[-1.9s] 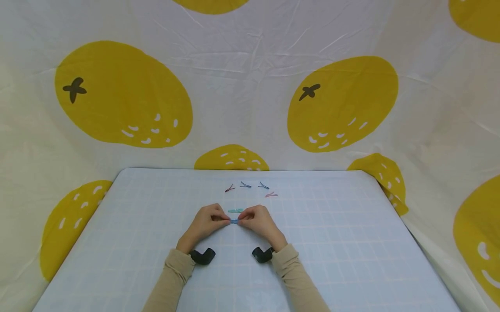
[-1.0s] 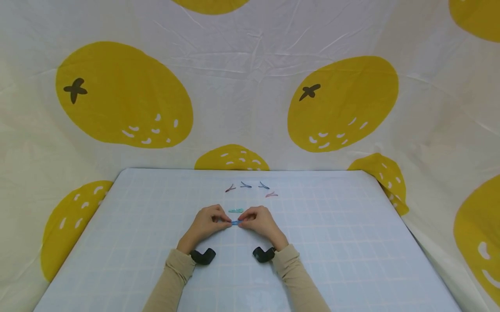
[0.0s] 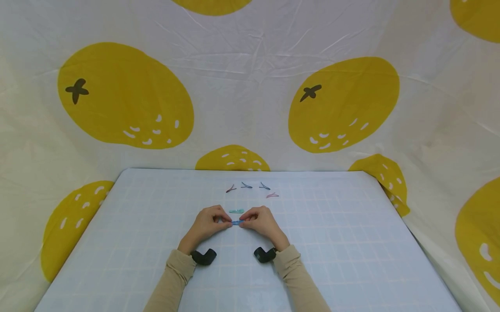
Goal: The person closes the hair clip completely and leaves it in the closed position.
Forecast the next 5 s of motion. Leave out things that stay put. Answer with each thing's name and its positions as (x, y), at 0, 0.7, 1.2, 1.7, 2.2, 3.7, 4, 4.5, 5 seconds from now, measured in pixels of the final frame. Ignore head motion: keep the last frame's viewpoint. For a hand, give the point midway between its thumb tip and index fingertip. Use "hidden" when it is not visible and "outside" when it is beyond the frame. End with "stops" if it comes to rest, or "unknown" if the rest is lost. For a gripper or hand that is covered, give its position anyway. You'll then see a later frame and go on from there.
left hand: (230, 224) (230, 224) (230, 224) (230, 224) (230, 224) (255, 201) (259, 197) (267, 198) (269, 198)
right hand: (239, 225) (239, 224) (240, 224) (239, 224) (240, 221) (272, 192) (281, 190) (280, 195) (278, 198)

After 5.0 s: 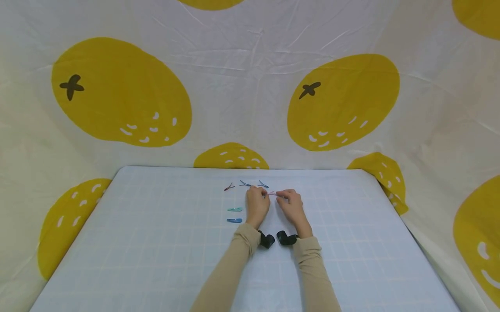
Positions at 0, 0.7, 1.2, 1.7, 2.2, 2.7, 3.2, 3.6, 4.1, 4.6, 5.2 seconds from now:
pink snap hair clip: (272, 193) (273, 194) (273, 194) (273, 191) (270, 194) (268, 200) (264, 203) (263, 206) (259, 201) (259, 202) (255, 203)
left hand: (267, 196) (268, 197) (268, 195) (270, 194) (268, 199) (266, 204) (263, 206) (261, 207) (255, 201) (256, 201) (251, 202)
right hand: (277, 197) (278, 197) (279, 193) (277, 189) (274, 189) (269, 198) (265, 204) (263, 205) (261, 205) (262, 202) (258, 203)

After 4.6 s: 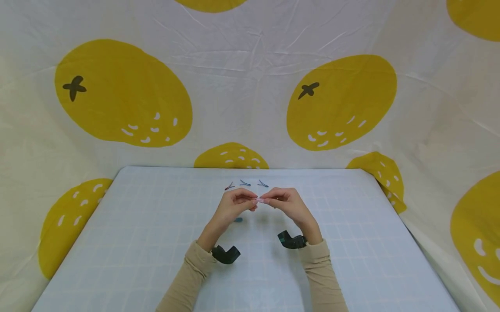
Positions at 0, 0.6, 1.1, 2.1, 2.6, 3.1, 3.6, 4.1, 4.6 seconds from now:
pink snap hair clip: (259, 200) (255, 202) (251, 210) (247, 230) stops
left hand: (256, 200) (251, 201) (246, 209) (240, 235) stops
right hand: (262, 201) (258, 201) (254, 210) (251, 234) stops

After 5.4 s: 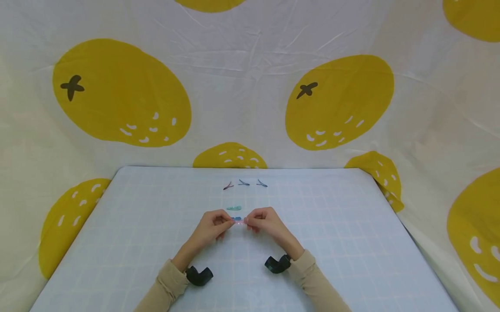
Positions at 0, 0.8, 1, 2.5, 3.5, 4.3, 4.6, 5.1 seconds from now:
pink snap hair clip: (240, 223) (233, 224) (234, 228) stops
left hand: (233, 225) (225, 225) (225, 229) (226, 232) (225, 228) (225, 223) (224, 216) (232, 197)
right hand: (244, 223) (240, 226) (239, 231) (238, 231) (240, 229) (244, 223) (246, 216) (258, 199)

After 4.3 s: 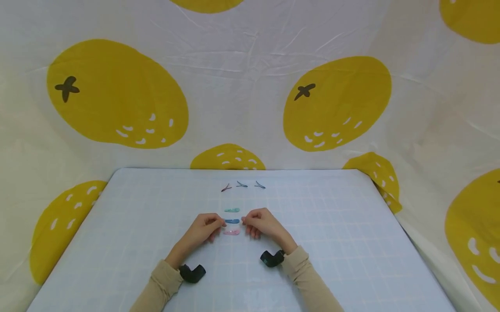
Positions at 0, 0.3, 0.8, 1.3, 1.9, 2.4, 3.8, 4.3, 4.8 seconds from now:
blue snap hair clip: (260, 185) (260, 185) (260, 185) (260, 185) (260, 185) (260, 184) (263, 173) (260, 174) (255, 187)
left hand: (223, 225) (222, 218) (230, 199) (244, 182) (253, 179) (255, 186) (257, 175) (253, 177) (249, 191)
right hand: (242, 225) (244, 218) (256, 201) (265, 181) (266, 183) (265, 188) (268, 175) (266, 175) (262, 186)

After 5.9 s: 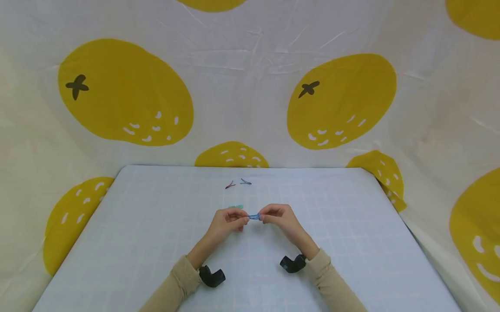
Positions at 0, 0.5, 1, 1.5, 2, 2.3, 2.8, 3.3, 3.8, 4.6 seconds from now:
blue snap hair clip: (254, 217) (253, 231) (252, 236) stops
left hand: (247, 220) (247, 235) (246, 241) stops
right hand: (258, 218) (256, 232) (256, 239) stops

